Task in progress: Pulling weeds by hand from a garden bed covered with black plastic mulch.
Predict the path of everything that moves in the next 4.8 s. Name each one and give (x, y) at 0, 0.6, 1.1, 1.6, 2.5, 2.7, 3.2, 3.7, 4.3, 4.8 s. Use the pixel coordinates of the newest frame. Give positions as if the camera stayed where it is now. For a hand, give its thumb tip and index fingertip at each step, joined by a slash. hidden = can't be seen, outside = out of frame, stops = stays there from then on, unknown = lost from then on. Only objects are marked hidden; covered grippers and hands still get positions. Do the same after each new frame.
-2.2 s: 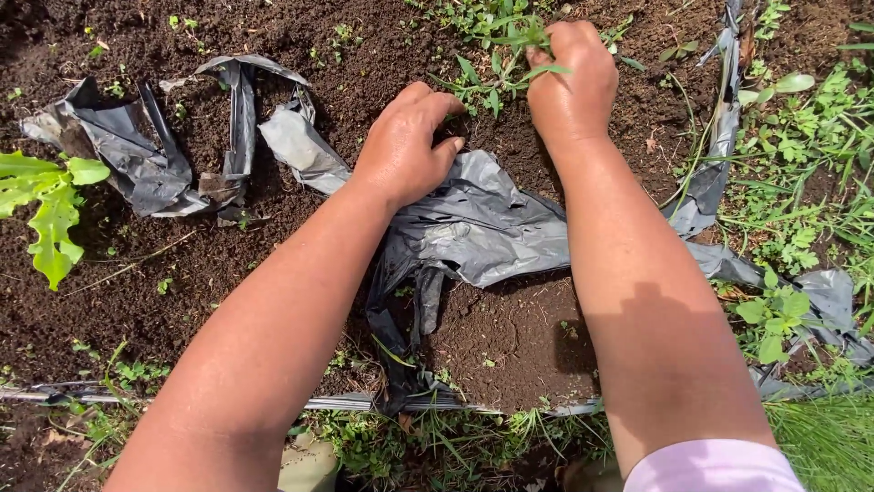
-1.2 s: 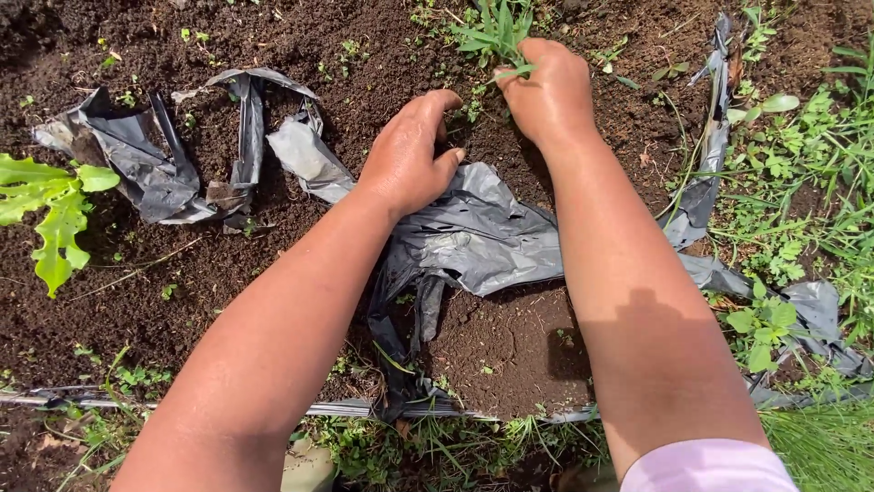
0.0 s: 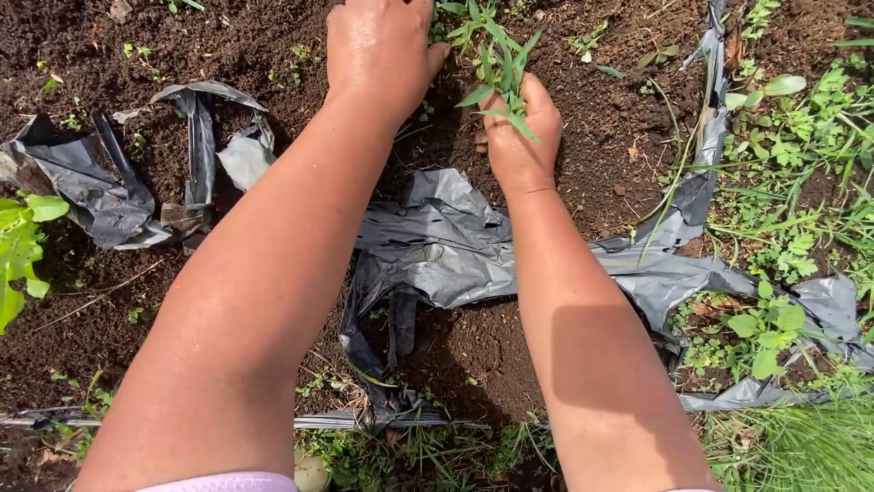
bunch of narrow-leaved grassy weeds: (503, 77) (502, 76) (504, 75) (509, 68) outside (461, 0) (451, 17) outside (623, 33) (560, 90)
left hand: (442, 45)/(420, 15) (412, 52)/(421, 43) (424, 19)/(412, 16) unknown
right hand: (486, 92)/(487, 77) (483, 92)/(489, 73) (483, 88)/(489, 69) (486, 87)/(496, 69) (486, 6)/outside (463, 13)/outside (475, 2)/outside outside (590, 6)/(603, 8) (564, 91)/(573, 85)

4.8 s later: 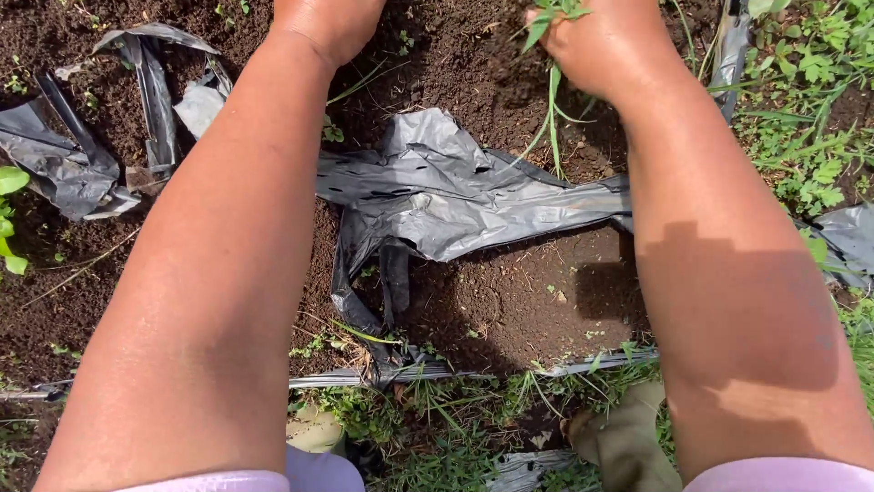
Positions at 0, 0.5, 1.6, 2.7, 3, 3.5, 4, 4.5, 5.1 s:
bunch of narrow-leaved grassy weeds: (553, 21) (669, 215) (872, 314) outside outside outside (865, 373) (778, 425) (813, 476)
left hand: (396, 20)/(358, 12) (371, 139)/(317, 120) (724, 302)/(705, 294) (699, 304)/(685, 290) (690, 297)/(674, 285) (720, 293)/(707, 280) (746, 368)/(747, 295) (649, 364)/(660, 332) (504, 371)/(473, 322)
right hand: (558, 22)/(568, 13) (624, 204)/(629, 175) (772, 310)/(782, 297) (767, 336)/(774, 325) (738, 315)/(734, 322) (781, 335)/(804, 332) (823, 342)/(817, 308) (796, 341)/(781, 315) (762, 329)/(760, 314)

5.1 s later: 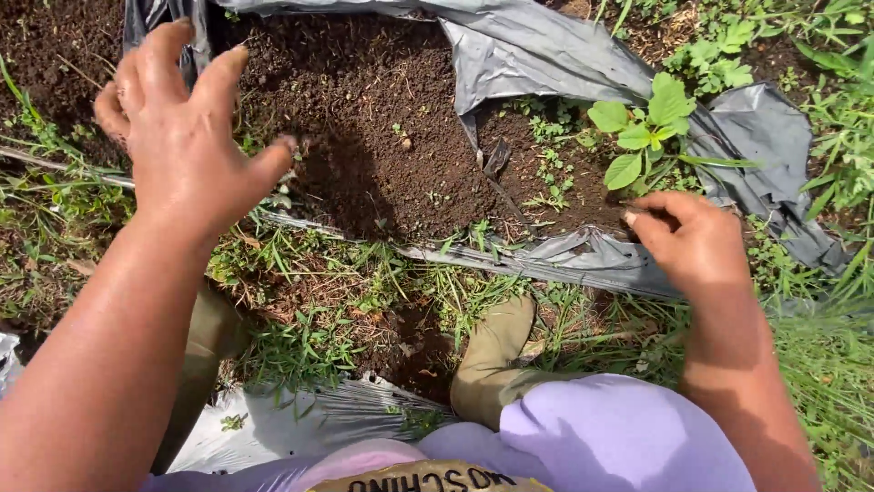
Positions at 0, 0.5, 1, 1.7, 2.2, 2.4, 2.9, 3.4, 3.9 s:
bunch of narrow-leaved grassy weeds: (364, 188) (223, 175) stops
torn black plastic mulch sheet: (512, 41) outside outside outside (296, 2) (263, 4) stops
broad oval-leaved weed: (645, 133) (645, 133) (645, 133) (645, 133) (645, 133) (645, 133) (604, 123) (815, 111) (621, 160)
left hand: (288, 147)/(242, 57) (538, 122)/(598, 70) (561, 64)/outside outside unknown
right hand: (632, 218)/(638, 205) (660, 158)/(679, 104) (617, 139)/(616, 112) (682, 183)/(698, 164) (555, 233)/(582, 205) (572, 216)/(590, 205) (636, 139)/(627, 136) (754, 97)/(735, 84) (705, 177)/(703, 165)

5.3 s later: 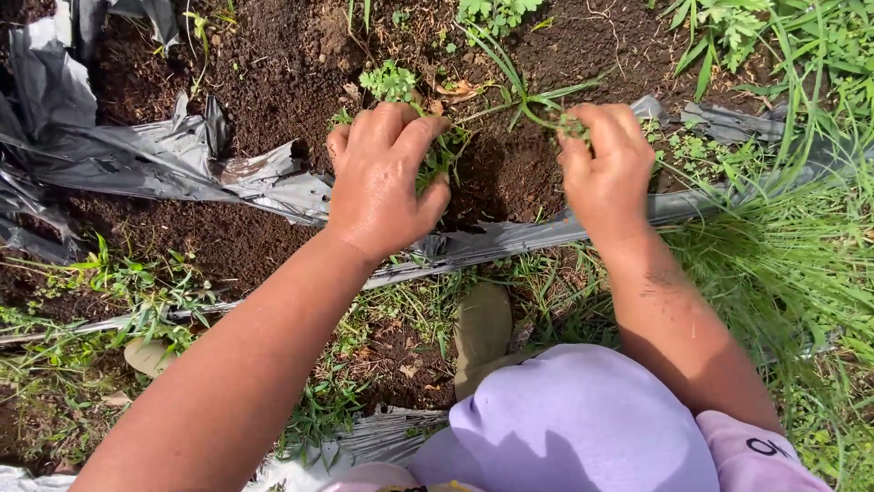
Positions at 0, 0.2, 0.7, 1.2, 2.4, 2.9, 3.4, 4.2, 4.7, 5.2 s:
long-bladed grass tuft: (523, 98) (523, 98) (542, 106) (539, 105) (359, 140) (366, 144) (349, 139) (344, 161) (355, 173) (372, 179)
bunch of pale lobed-leaf weeds: (494, 11) (494, 11) (494, 11) (494, 11) hidden hidden (438, 24) (409, 53) (381, 141) (380, 129)
left hand: (432, 182)/(441, 124) (481, 145)/(492, 99) (521, 88)/(512, 84) (526, 105)/(509, 118) (374, 139)/(360, 180) (376, 144)/(367, 174) (362, 146)/(358, 173) (362, 168)/(348, 199) (357, 183)/(344, 205) (375, 188)/(362, 207)
right hand: (570, 130)/(569, 112) (596, 114)/(602, 100) (558, 149)/(553, 138) (637, 102)/(649, 93) unknown

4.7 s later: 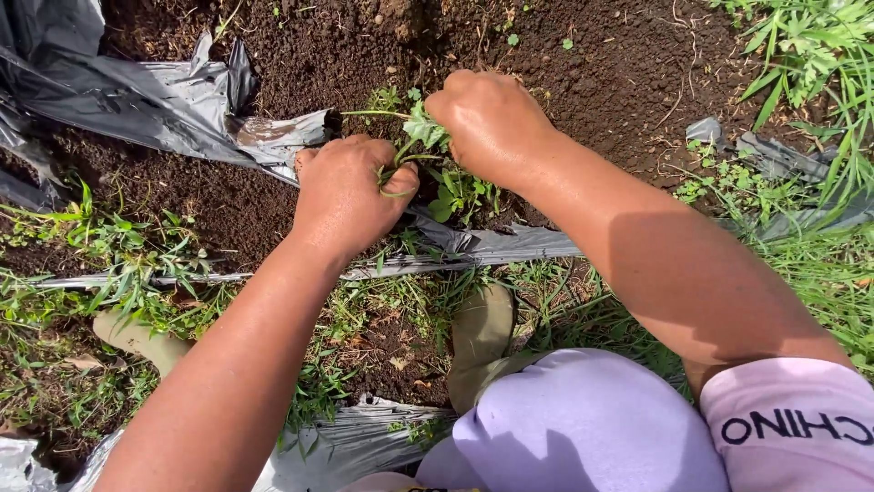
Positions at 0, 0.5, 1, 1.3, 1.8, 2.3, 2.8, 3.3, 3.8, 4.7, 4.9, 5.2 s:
long-bladed grass tuft: (400, 161) (417, 170) (382, 95) (460, 47) (458, 60) (447, 67) (437, 33) outside (489, 53) (517, 80) (521, 59) (518, 46)
bunch of pale lobed-leaf weeds: (426, 128) (431, 116) (494, 63) (586, 44) (565, 62) (552, 63) outside outside (600, 35) outside outside outside
left hand: (397, 172)/(379, 194) (416, 180)/(397, 198) (390, 119)/(350, 53) (414, 98)/(353, 107) outside/(290, 26) outside/(329, 20) outside outside outside outside outside outside/(389, 9)
right hand: (481, 127)/(457, 126) (469, 141)/(430, 80) (481, 96)/(497, 95) (551, 66)/(569, 77) (538, 81)/(550, 78) (525, 85)/(547, 90) (490, 5)/outside outside (570, 51)/(584, 37) (620, 43)/(614, 16) outside outside

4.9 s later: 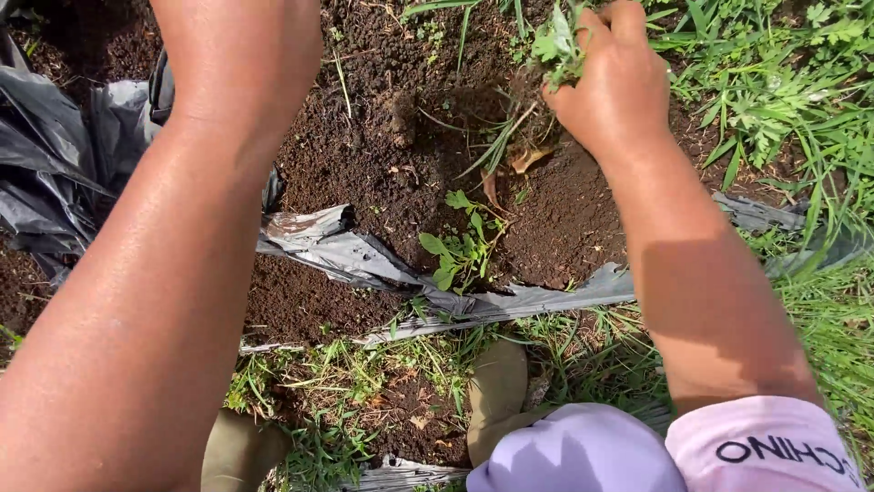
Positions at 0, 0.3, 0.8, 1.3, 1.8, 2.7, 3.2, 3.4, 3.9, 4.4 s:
broad oval-leaved weed: (462, 246) (462, 246) (462, 246) (462, 246) (480, 223) (409, 184) (426, 188) (420, 179) (414, 177) (427, 131)
long-bladed grass tuft: (500, 142) (496, 132) (498, 131) (506, 198) (517, 185) hidden hidden hidden hidden hidden
bunch of pale lobed-leaf weeds: (557, 46) (518, 48) (549, 54) (531, 130) (549, 112) (475, 242) (490, 205) (516, 173) (481, 199) (470, 171)
thin long grass stalks: hidden (390, 84) (408, 121) (455, 150) (458, 178) (416, 138) (447, 171) (451, 145) (434, 137) (463, 105)
left hand: outside/(253, 6) (400, 92)/(379, 129) (429, 156)/(409, 187) (435, 205)/(428, 189) (434, 232)/(469, 205) (408, 199)/(397, 204) (423, 226)/(433, 217) (397, 200)/(426, 186) (429, 195)/(416, 190) (429, 178)/(439, 173)
right hand: (549, 84)/(581, 48) (570, 60)/(555, 79) (578, 88)/(551, 17) (569, 136)/(525, 115) (556, 144)/(565, 131) (497, 248)/(471, 214) (527, 186)/(525, 203) (505, 213)/(518, 200) (502, 210)/(495, 194) (496, 196)/(499, 172)

